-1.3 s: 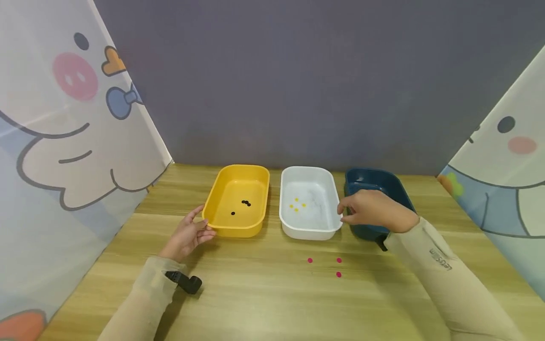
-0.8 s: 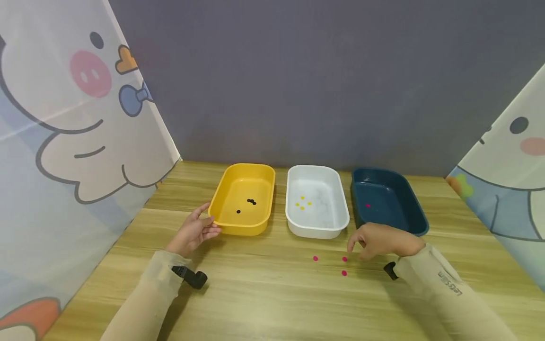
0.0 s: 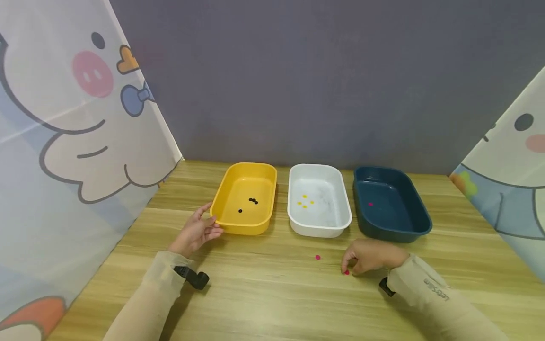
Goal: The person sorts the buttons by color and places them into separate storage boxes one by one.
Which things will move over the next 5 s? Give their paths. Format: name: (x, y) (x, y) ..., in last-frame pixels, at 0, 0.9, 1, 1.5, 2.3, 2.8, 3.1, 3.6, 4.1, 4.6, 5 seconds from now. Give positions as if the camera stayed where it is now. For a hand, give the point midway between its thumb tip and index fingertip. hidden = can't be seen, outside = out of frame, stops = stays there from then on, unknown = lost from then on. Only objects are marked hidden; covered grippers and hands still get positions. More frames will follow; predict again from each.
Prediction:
small pink button: (347, 272) (347, 272) (348, 271) (347, 271) (345, 270) (336, 274) (335, 275) (344, 256) (350, 228) (357, 215) (363, 206)
right hand: (354, 280) (353, 280) (353, 279) (353, 279) (353, 277) (345, 280) (342, 281) (351, 260) (357, 232) (364, 218) (369, 210)

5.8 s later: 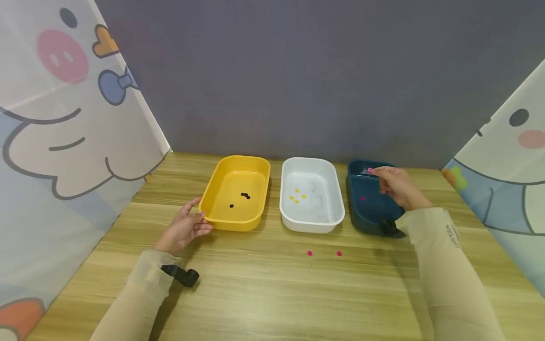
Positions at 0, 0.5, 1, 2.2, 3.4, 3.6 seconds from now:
small pink button: (370, 170) (366, 165) (369, 175) (370, 193) (369, 201) (369, 201)
right hand: (374, 172) (372, 168) (370, 178) (377, 201) (361, 177) (352, 190)

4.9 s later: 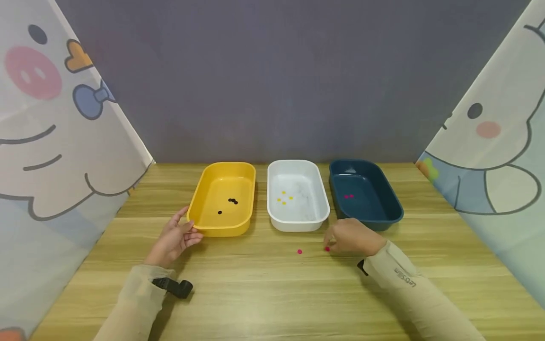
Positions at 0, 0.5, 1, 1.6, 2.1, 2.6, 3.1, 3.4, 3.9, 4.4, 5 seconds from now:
small pink button: (328, 249) (328, 249) (327, 250) (328, 253) (331, 238) (336, 226) (368, 222) (372, 213) (363, 184) (362, 176) (351, 169)
right hand: (331, 254) (335, 255) (335, 255) (337, 258) (336, 244) (342, 232) (372, 228) (378, 218) (368, 189) (366, 179) (357, 171)

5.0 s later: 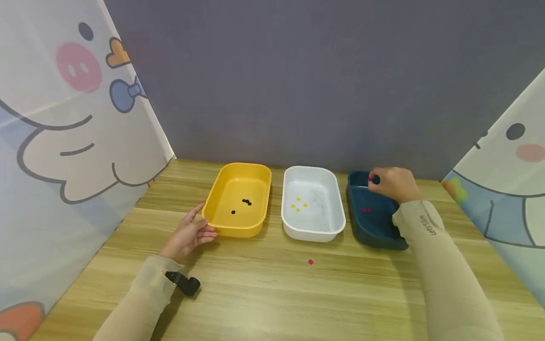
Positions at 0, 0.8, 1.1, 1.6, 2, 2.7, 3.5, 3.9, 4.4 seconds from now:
small pink button: (370, 180) (372, 184) (371, 186) (371, 189) (369, 192) (370, 201) (372, 215) stops
right hand: (377, 183) (376, 187) (375, 190) (375, 195) (372, 198) (372, 208) (370, 202) (353, 195) (331, 236)

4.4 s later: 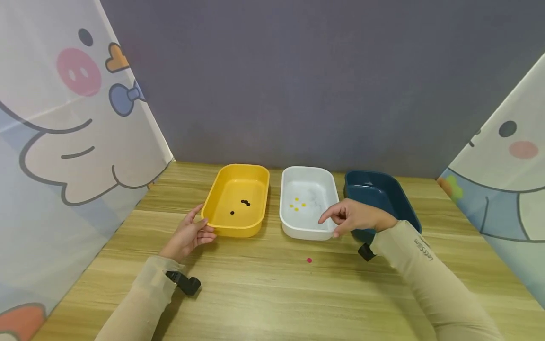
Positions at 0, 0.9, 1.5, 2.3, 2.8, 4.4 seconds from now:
right hand: (328, 234) (313, 268) (309, 267) (310, 267) (313, 266) unknown

